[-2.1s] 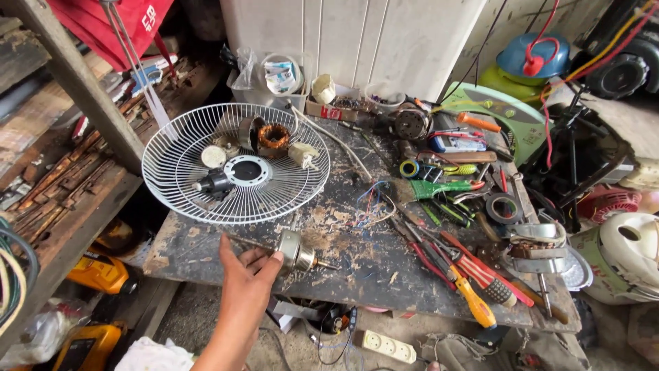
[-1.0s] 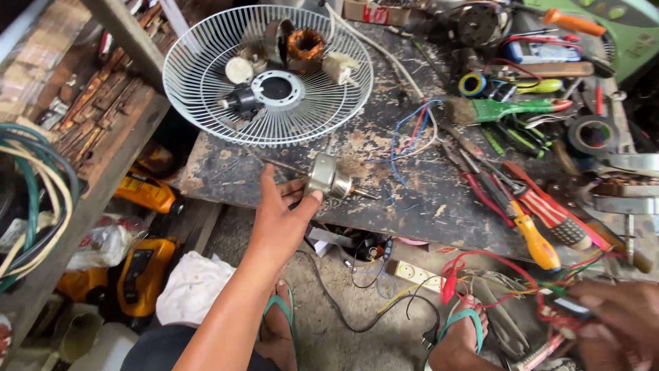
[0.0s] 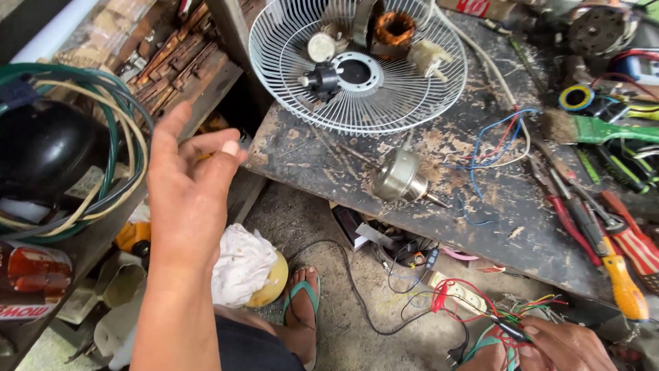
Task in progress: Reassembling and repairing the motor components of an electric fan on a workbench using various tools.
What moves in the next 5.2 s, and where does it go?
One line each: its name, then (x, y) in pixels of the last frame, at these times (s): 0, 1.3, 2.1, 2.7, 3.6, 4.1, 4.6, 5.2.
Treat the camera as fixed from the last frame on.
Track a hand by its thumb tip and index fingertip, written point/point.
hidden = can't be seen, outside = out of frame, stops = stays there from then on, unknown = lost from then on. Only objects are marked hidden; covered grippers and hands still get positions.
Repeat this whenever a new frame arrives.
bundle of red, yellow and green wires: (489, 314) (312, 44) stops
black fan switch with red wires: (610, 95) (610, 95) (610, 95) (629, 83) outside (371, 19) (350, 69) (350, 69)
blue and yellow solder spool: (577, 98) (577, 98) (577, 98) (577, 98) (577, 98) (577, 98) (577, 98) (603, 82)
left hand: (228, 147)/(188, 107) (314, 155)/(261, 106) (348, 130)/(315, 94) (374, 139)/(340, 96) (368, 157)/(326, 99) (376, 157)/(332, 96) (357, 184)/(330, 134) (381, 181)/(348, 130)
right hand: (528, 347)/(529, 322) (541, 67)/(538, 32) outside (646, 89)/(658, 75) outside outside (623, 81)/(623, 76) (608, 84)/(622, 78)

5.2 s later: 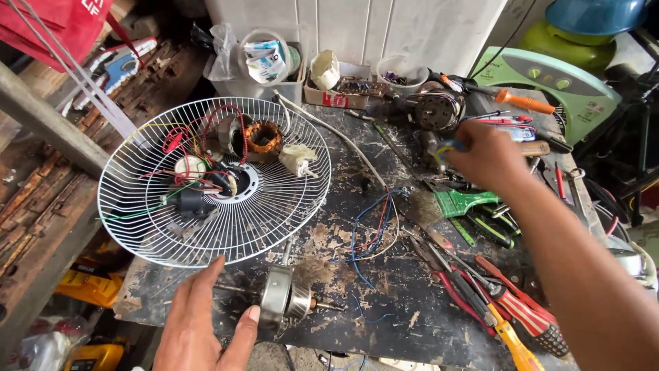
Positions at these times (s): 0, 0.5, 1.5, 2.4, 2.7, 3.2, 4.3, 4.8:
blue and yellow solder spool: (446, 154) (530, 146) (356, 344) (333, 314) outside (348, 325) (370, 312) (364, 343)
left hand: (254, 307)/(216, 254) (267, 312)/(241, 262) outside/(324, 358) (315, 321)/(323, 306) (343, 362)/(349, 363) (362, 332)/(350, 313) (364, 320)/(358, 301) (365, 344)/(362, 341)
right hand: (449, 155)/(459, 148) (525, 160)/(556, 136) outside/(372, 347) outside (376, 357)/(382, 358) (407, 366)/(396, 369) (422, 369)/(420, 360) outside/(400, 370)

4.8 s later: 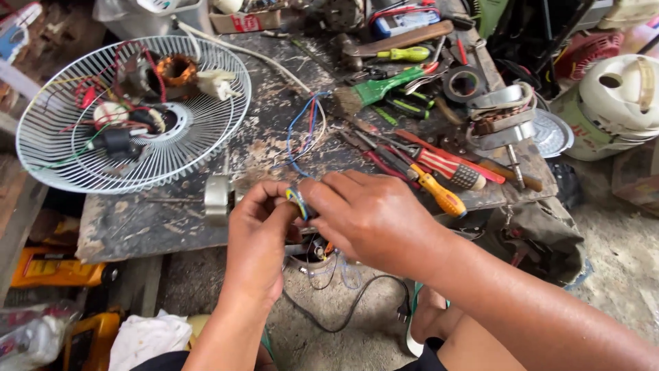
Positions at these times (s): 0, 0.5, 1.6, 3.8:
blue and yellow solder spool: (298, 204) (297, 202) (318, 248) hidden
left hand: (297, 203)/(291, 197) (296, 204)/(289, 202) (170, 232)/(144, 190) (202, 193)/(188, 166)
right hand: (318, 217)/(312, 194) (308, 217)/(306, 188) (327, 259)/(329, 241) unknown

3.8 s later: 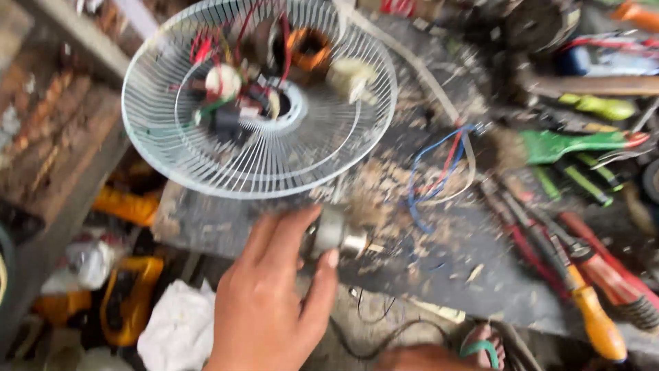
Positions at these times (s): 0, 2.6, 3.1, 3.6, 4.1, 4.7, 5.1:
hammer with wooden handle: (587, 86) (587, 86) (587, 86) (607, 71) (548, 40) (256, 123) (247, 148)
white plastic fan gearbox: (352, 78) (352, 78) (352, 78) (352, 78) (352, 78) (352, 78) (296, 90)

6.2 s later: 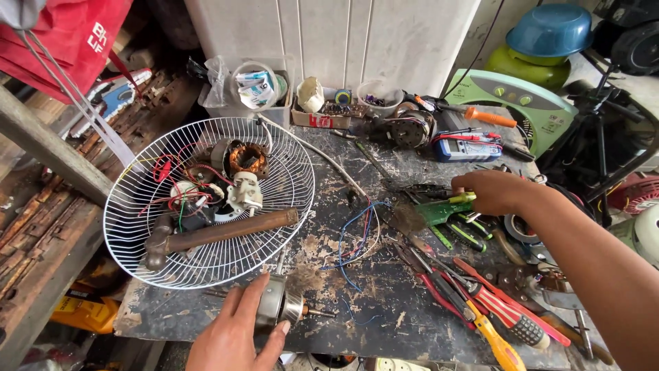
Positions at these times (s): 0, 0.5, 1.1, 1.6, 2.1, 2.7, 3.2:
yellow-green handled screwdriver: (461, 197) (467, 187) (510, 210) (400, 349) (370, 275) (362, 272) (362, 272)
green paintbrush: (436, 211) (442, 216) (430, 202) (325, 304) (224, 301) (339, 271) (360, 237)
left hand: (290, 322)/(268, 271) (288, 324)/(270, 271) (286, 330)/(263, 280) (326, 349)/(329, 338) (231, 327)/(232, 336) (313, 325)/(309, 297) (290, 333)/(269, 283)
right hand: (484, 201)/(456, 199) (483, 193)/(457, 175) (498, 234)/(492, 214) (379, 365)/(376, 337) (375, 288)/(377, 260) (352, 330)/(356, 301) (424, 252)/(422, 235)

